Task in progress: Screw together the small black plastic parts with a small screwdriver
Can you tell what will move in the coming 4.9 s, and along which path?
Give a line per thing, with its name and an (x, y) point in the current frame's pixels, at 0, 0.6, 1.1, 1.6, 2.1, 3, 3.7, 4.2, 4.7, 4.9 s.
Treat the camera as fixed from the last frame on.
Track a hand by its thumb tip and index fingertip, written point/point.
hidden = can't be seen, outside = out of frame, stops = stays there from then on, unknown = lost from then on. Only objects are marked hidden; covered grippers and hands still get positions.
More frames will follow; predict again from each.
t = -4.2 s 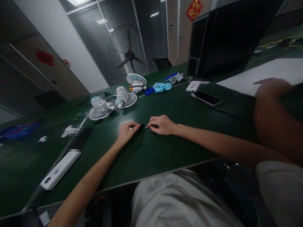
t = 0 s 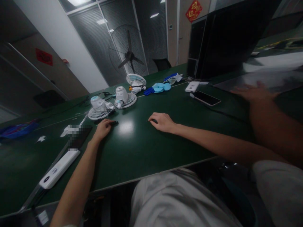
small screwdriver: (152, 120) (153, 120) (153, 121) (153, 121) (152, 120) (152, 126) stops
small black plastic part: (116, 123) (116, 123) (116, 123) (116, 123) (117, 124) (143, 130) (143, 131) (142, 132) (142, 131) (134, 124)
left hand: (112, 126)/(115, 123) (114, 123)/(113, 119) (115, 123)/(114, 120) (115, 122)/(115, 121) (118, 123)/(116, 123) (143, 131)/(144, 130) (143, 133)/(145, 130) (145, 135)/(145, 132) (143, 134)/(144, 131) (133, 127)/(134, 124)
right hand: (150, 125)/(149, 120) (150, 125)/(149, 120) (150, 125)/(149, 120) (150, 125)/(149, 120) (150, 125)/(149, 121) (151, 128)/(147, 129) stops

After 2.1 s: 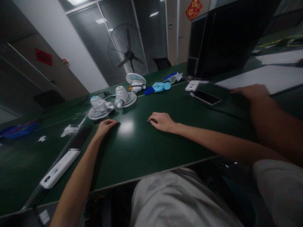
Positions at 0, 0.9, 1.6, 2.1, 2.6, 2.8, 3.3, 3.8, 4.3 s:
small screwdriver: (152, 120) (152, 126) stops
small black plastic part: (117, 124) (143, 130) (143, 131) (142, 131) (143, 130) (134, 124) (119, 122) stops
left hand: (118, 123)/(117, 123) (143, 130)/(144, 129) (143, 132)/(145, 129) (145, 135)/(145, 132) (143, 133)/(144, 130) (133, 126)/(135, 124) (117, 122)/(118, 120) (115, 127)/(115, 125) (116, 126)/(115, 126)
right hand: (150, 125)/(149, 120) (151, 128)/(147, 128) stops

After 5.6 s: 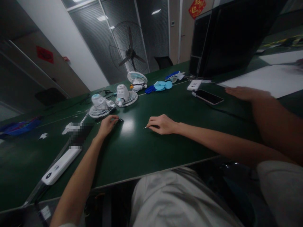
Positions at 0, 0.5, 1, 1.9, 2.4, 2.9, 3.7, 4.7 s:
small black plastic part: (121, 120) (121, 120) (132, 124) (143, 129) (142, 129) (129, 121) (122, 120) (121, 120)
left hand: (119, 120)/(118, 118) (121, 120)/(120, 119) (133, 126)/(132, 124) (145, 132)/(146, 129) (143, 134)/(145, 126) (128, 123)/(128, 121) (118, 123)/(116, 122) (119, 118)/(119, 117)

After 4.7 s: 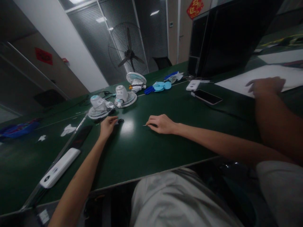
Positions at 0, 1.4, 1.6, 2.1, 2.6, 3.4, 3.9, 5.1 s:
small black plastic part: (120, 121) (143, 130) (144, 131) (144, 132) (143, 132) (123, 124) (116, 123) (117, 125)
left hand: (118, 120)/(117, 118) (145, 134)/(145, 131) (144, 134)/(145, 131) (145, 136)/(146, 132) (143, 137)/(145, 132) (122, 125)/(125, 123) (113, 127)/(113, 125) (119, 127)/(121, 124)
right hand: (150, 126)/(146, 126) (151, 129)/(148, 130) (151, 130)/(147, 130) (150, 129)/(147, 130) (150, 127)/(147, 127) (146, 128)/(145, 127) (145, 131)/(144, 127) (145, 132)/(143, 129)

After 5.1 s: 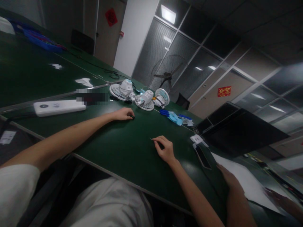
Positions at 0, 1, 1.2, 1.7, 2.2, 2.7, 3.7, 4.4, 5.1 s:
small black plastic part: (132, 117) (146, 139) (146, 140) (146, 138) (139, 122) (135, 117) (135, 115) (136, 116) (131, 111)
left hand: (133, 120)/(134, 118) (146, 145)/(149, 143) (147, 146)/(150, 144) (147, 144)/(149, 139) (139, 126)/(140, 123) (137, 120)/(138, 118) (135, 114)/(138, 114) (136, 118)/(138, 118) (130, 112)/(133, 112)

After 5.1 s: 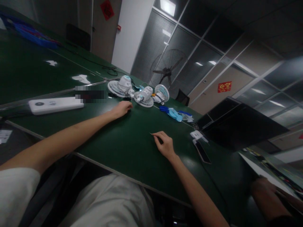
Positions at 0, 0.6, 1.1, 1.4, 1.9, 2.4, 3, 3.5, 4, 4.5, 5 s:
small black plastic part: (130, 108) (114, 102) (122, 107) (127, 110) (147, 134) (147, 134) (147, 135) (147, 135) (131, 112) (121, 105) (121, 105)
left hand: (130, 109)/(133, 109) (113, 101)/(117, 99) (118, 103)/(120, 103) (127, 110)/(132, 108) (146, 135)/(155, 129) (146, 137)/(155, 130) (146, 138)/(155, 132) (147, 140)/(155, 133) (132, 115)/(135, 113) (117, 106)/(122, 102) (120, 102)/(123, 97)

